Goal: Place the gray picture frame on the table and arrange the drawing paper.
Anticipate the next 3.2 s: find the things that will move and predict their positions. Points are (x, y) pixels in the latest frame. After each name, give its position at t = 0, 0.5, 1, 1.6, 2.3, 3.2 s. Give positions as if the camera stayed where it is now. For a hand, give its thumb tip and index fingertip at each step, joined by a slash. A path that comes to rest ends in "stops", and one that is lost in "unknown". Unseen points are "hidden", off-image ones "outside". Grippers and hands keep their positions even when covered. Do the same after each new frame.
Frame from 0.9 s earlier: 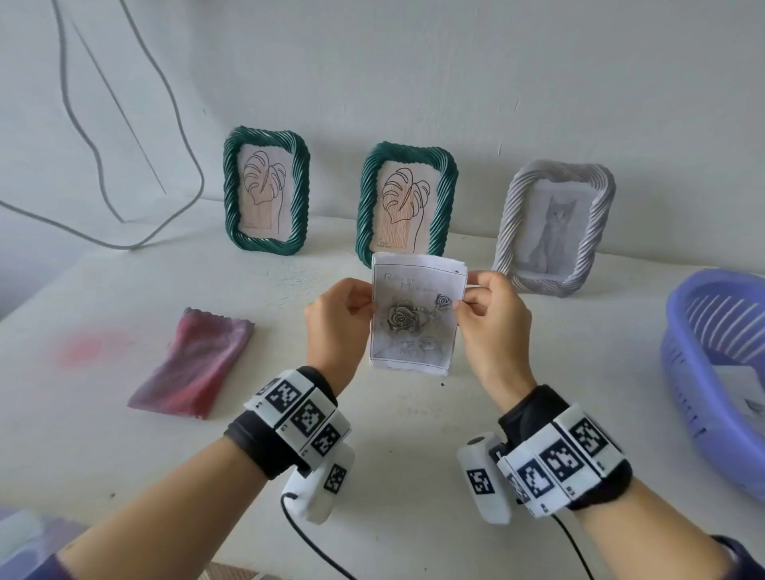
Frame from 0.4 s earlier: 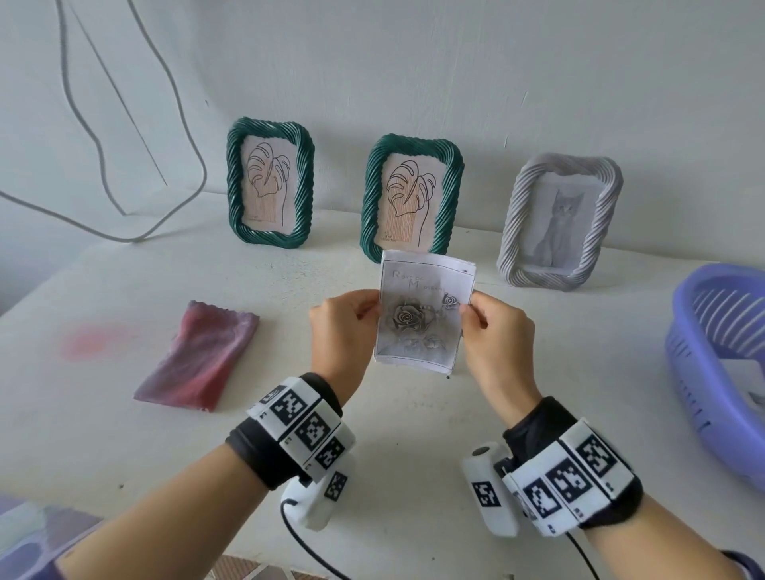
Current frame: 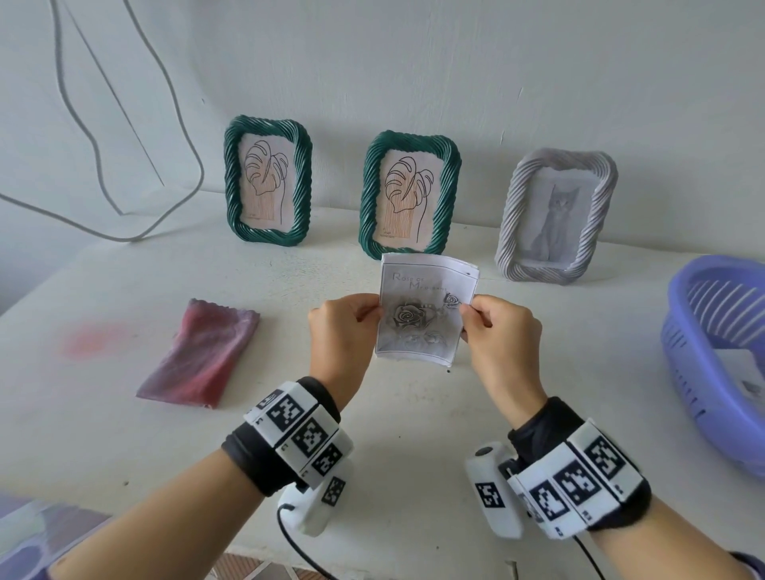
rose drawing paper: (424, 310) (421, 312) (499, 258) outside outside outside
left hand: (375, 309)/(387, 303) (372, 312)/(383, 301) (439, 243)/(447, 228) (748, 269)/(749, 260) (735, 370)/(735, 355) (742, 396)/outside
right hand: (468, 308)/(487, 337) (460, 311)/(483, 341) (545, 237)/(558, 237) outside outside outside

